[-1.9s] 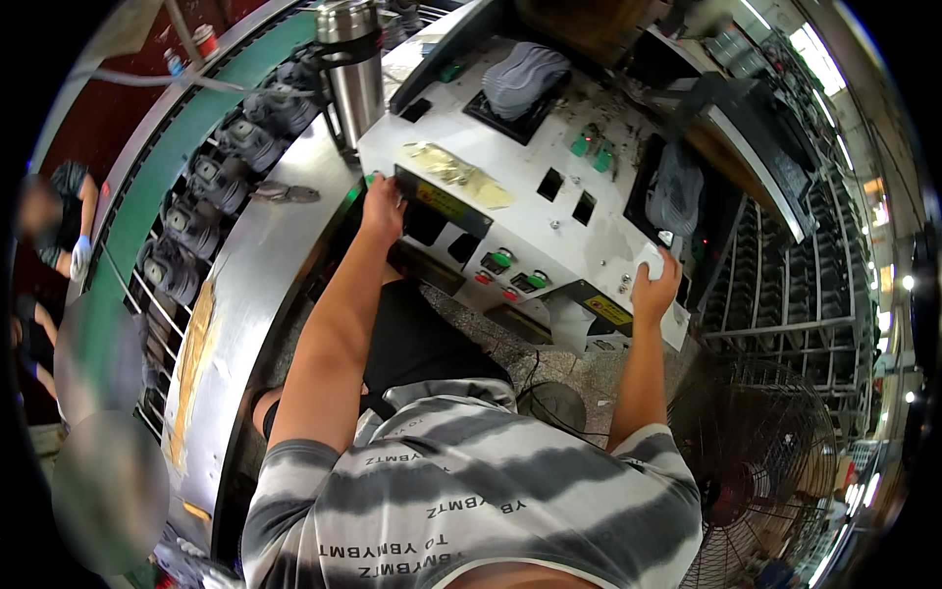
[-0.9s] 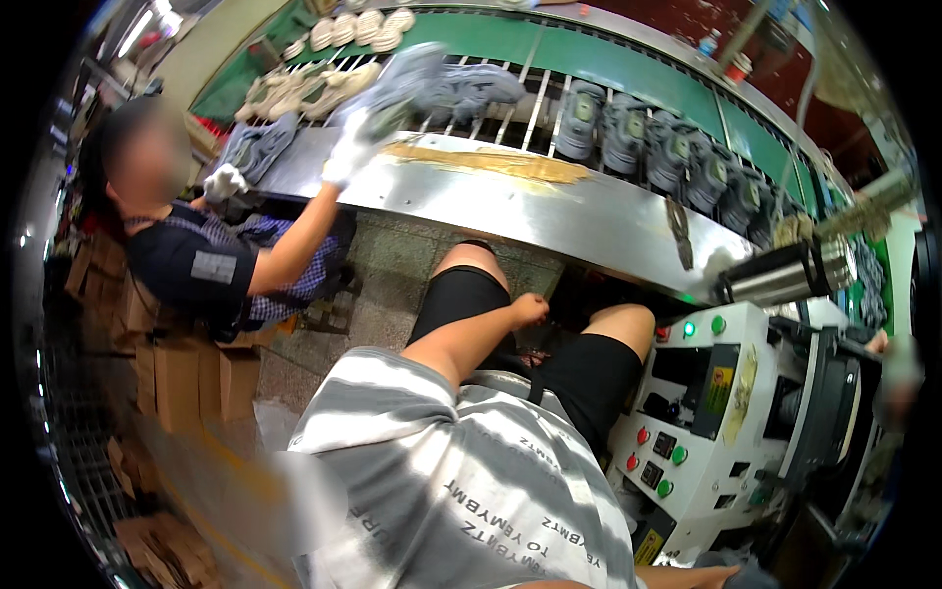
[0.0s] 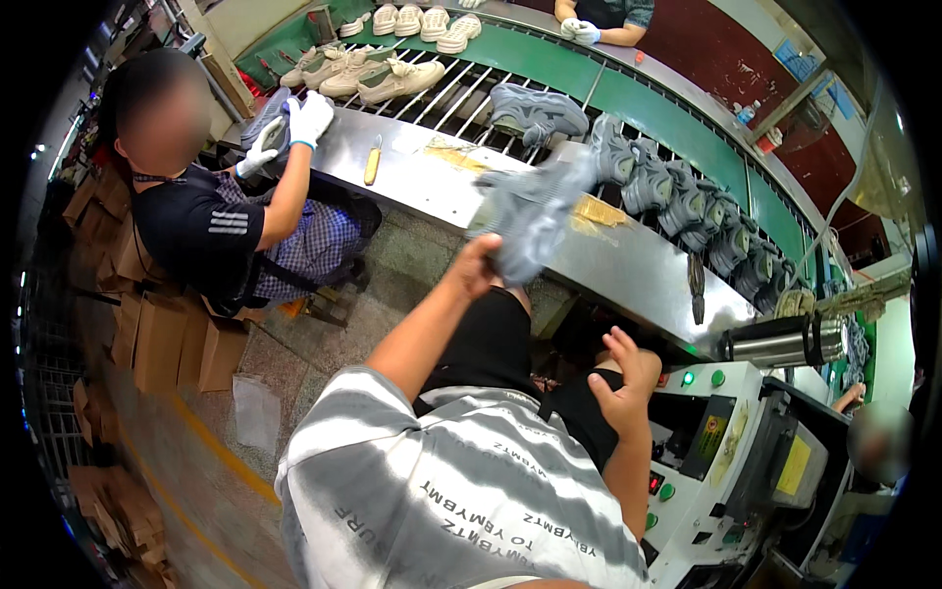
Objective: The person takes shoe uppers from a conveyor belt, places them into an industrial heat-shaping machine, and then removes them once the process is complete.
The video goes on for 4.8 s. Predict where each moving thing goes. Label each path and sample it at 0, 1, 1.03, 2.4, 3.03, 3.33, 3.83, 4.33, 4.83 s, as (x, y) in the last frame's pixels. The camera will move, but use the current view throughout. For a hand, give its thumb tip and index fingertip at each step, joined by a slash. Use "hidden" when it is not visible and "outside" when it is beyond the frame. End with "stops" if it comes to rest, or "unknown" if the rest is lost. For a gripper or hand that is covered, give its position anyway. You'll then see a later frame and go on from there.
grey sneaker with green last: (533, 211) (493, 104) stops
grey sneaker with green last: (537, 113) (537, 113) (537, 113) (601, 173) (599, 320) (651, 411) (698, 586) (709, 588) outside
left hand: (494, 237)/(514, 236) (554, 191)/(551, 191) (549, 180)/(543, 177) (590, 136)/(585, 146) (579, 240)/(580, 271) (558, 305)/(546, 315) (534, 310)/(531, 313) (538, 325)/(533, 325) (623, 484)/(622, 479)
right hand: (594, 378)/(607, 340) (608, 294)/(606, 290) (607, 288)/(607, 285) (569, 265)/(595, 242) (609, 357)/(597, 319) (664, 438)/(662, 395) outside (727, 585)/outside outside

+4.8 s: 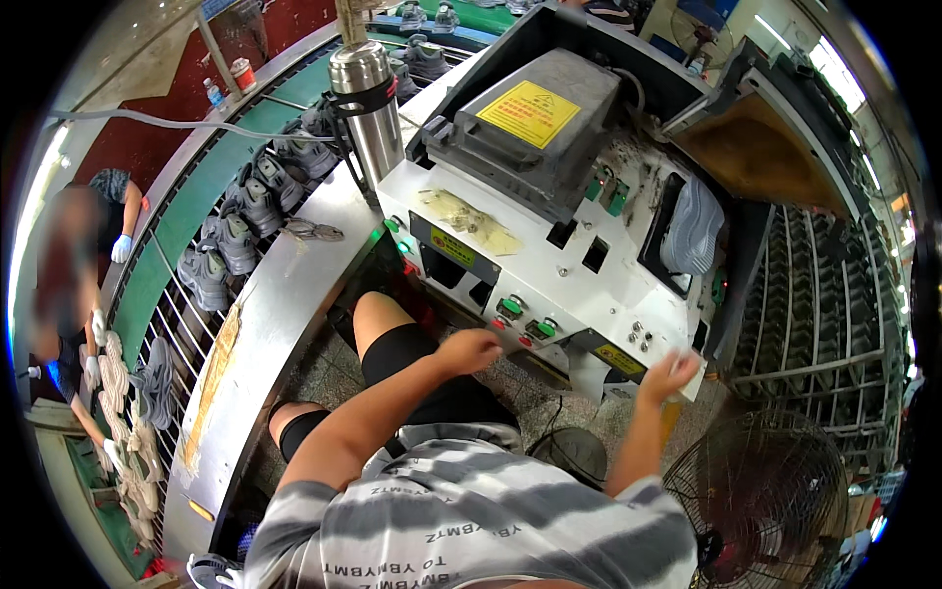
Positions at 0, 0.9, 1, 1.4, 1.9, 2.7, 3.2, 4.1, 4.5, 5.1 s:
grey sneaker with green last: (155, 384) (155, 384) (155, 384) (155, 384) (155, 384) (155, 384) (155, 384) (169, 353) (162, 356) (162, 356)
grey sneaker with green last: hidden (530, 121) (532, 123) (552, 121) (330, 249) (180, 358) (169, 315) stops
left hand: (494, 348)/(492, 345) (258, 364)/(262, 371) (262, 367)/(265, 375) (264, 362)/(268, 369) (295, 342)/(297, 319) (202, 355)/(188, 363) (195, 333)/(177, 326) (165, 344)/(161, 359) (120, 371)/(123, 366) (135, 567)/(130, 555)
right hand: (674, 342)/(681, 342) (510, 116)/(544, 94) (516, 106)/(560, 94) (531, 130)/(587, 126) (379, 285)/(369, 247) (267, 332)/(264, 326) (270, 334)/(270, 331) (267, 339)/(267, 336) stops

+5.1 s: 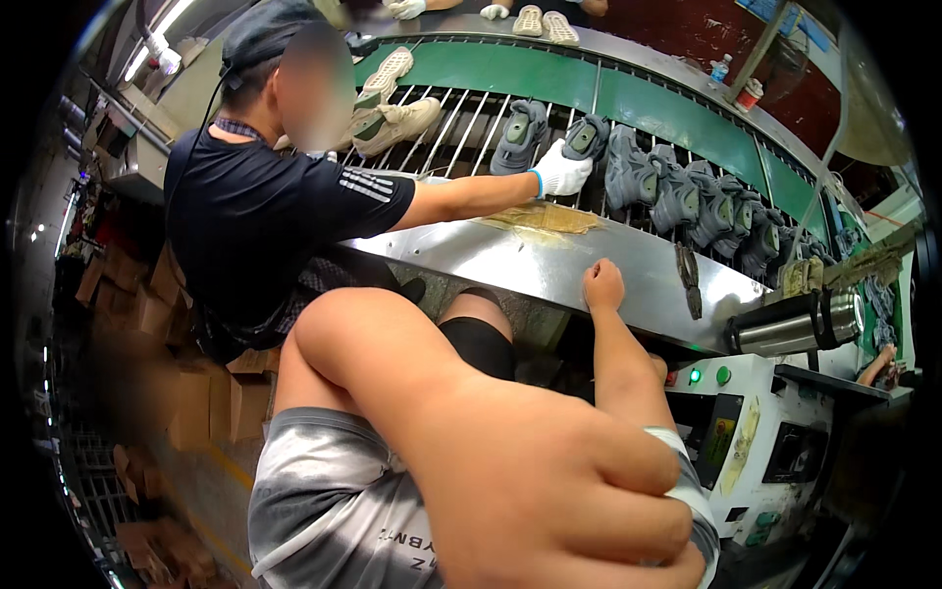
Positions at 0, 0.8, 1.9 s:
left hand: (649, 570)/(662, 552) (511, 251)/(504, 256) (507, 250)/(500, 255)
right hand: (595, 268)/(598, 271) (620, 286)/(624, 289) (615, 303)/(617, 302)

